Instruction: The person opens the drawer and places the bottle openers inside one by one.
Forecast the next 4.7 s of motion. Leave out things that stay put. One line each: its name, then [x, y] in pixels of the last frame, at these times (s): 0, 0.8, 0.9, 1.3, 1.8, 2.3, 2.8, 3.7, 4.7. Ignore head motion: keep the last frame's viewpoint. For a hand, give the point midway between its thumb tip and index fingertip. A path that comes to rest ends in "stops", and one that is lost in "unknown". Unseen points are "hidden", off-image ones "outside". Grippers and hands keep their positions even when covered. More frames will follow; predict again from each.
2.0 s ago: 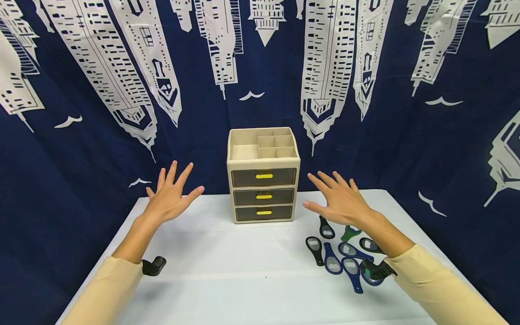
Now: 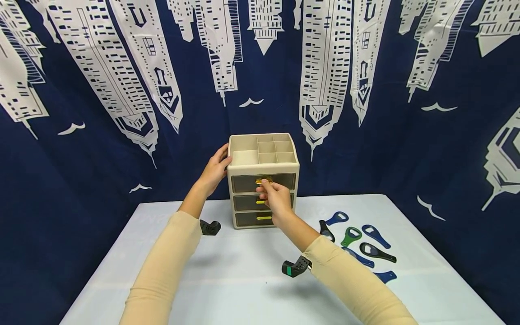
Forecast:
translucent gray drawer with yellow handle: [264, 181] [264, 184] [264, 185] [264, 187] [265, 190] [265, 192] [265, 195] [267, 199] [268, 205]
right hand: [266, 183] [267, 188] [266, 189] [267, 192] [267, 195] [266, 199] [267, 203] [270, 208] [270, 215]

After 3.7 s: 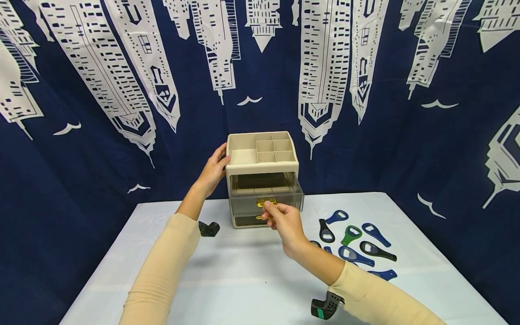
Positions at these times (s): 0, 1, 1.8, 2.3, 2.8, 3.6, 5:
black bottle opener: hidden [314, 252] [314, 252] [314, 252] [314, 252] [314, 252] [322, 235]
right hand: [269, 208] [269, 215] [271, 223] [288, 233] [313, 234] [316, 242] [320, 233]

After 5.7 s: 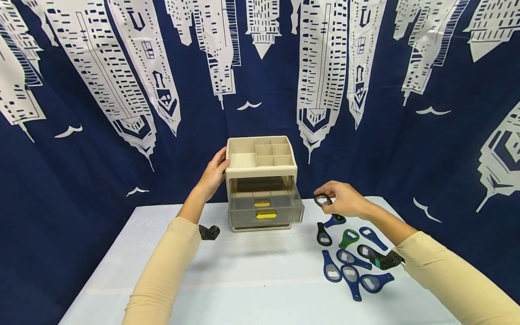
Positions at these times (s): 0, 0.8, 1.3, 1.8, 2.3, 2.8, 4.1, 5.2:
black bottle opener: [327, 205] [294, 177] [266, 182] [248, 188] [253, 195] stops
right hand: [324, 203] [292, 175] [263, 181] [248, 182] [250, 181] [261, 180] [305, 185] [320, 236]

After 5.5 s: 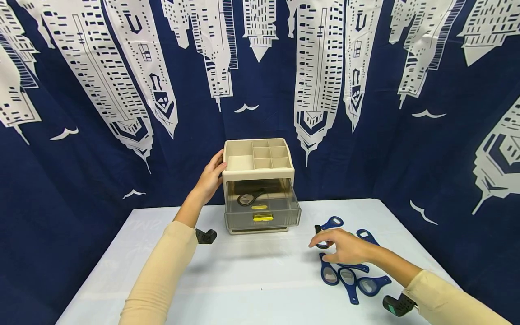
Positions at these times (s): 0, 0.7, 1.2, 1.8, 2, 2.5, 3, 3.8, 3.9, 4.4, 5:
blue bottle opener: [328, 271] [329, 271] [326, 271] [322, 270] [319, 267] [319, 251] [319, 230] [296, 186] [290, 184] [252, 192] [251, 213]
right hand: [321, 254] [328, 281] [325, 279] [324, 276] [320, 272] [321, 256] [321, 236] [295, 192] [288, 191] [254, 196] [247, 190]

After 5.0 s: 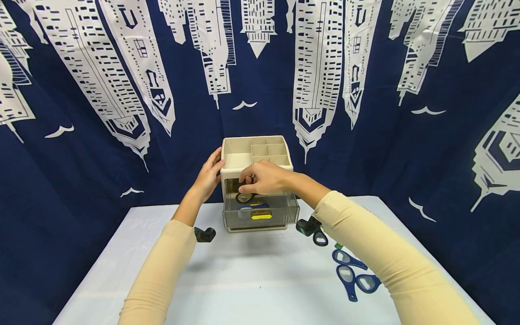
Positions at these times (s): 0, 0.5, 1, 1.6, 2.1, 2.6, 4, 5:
black bottle opener: [319, 237] [319, 237] [319, 237] [319, 237] [319, 237] [319, 237] [326, 225] [322, 189]
right hand: [246, 188] [260, 186] [281, 182] [313, 185] [322, 203] [323, 222] [333, 231] [328, 196]

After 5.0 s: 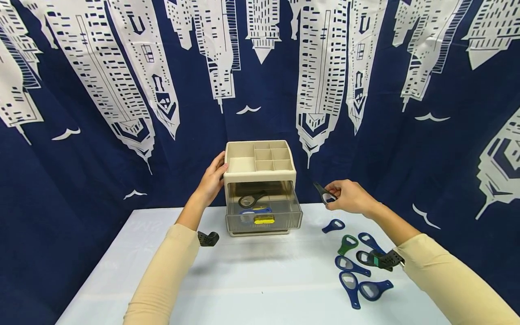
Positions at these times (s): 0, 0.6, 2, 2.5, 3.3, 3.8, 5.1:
translucent gray drawer with yellow handle: [264, 214] [264, 214] [264, 214] [264, 214] [264, 214] [264, 212] [262, 203]
black bottle opener: [325, 194] [307, 182] [276, 208] stops
right hand: [331, 201] [315, 190] [289, 190] [283, 206] [266, 230] [268, 223] [266, 209]

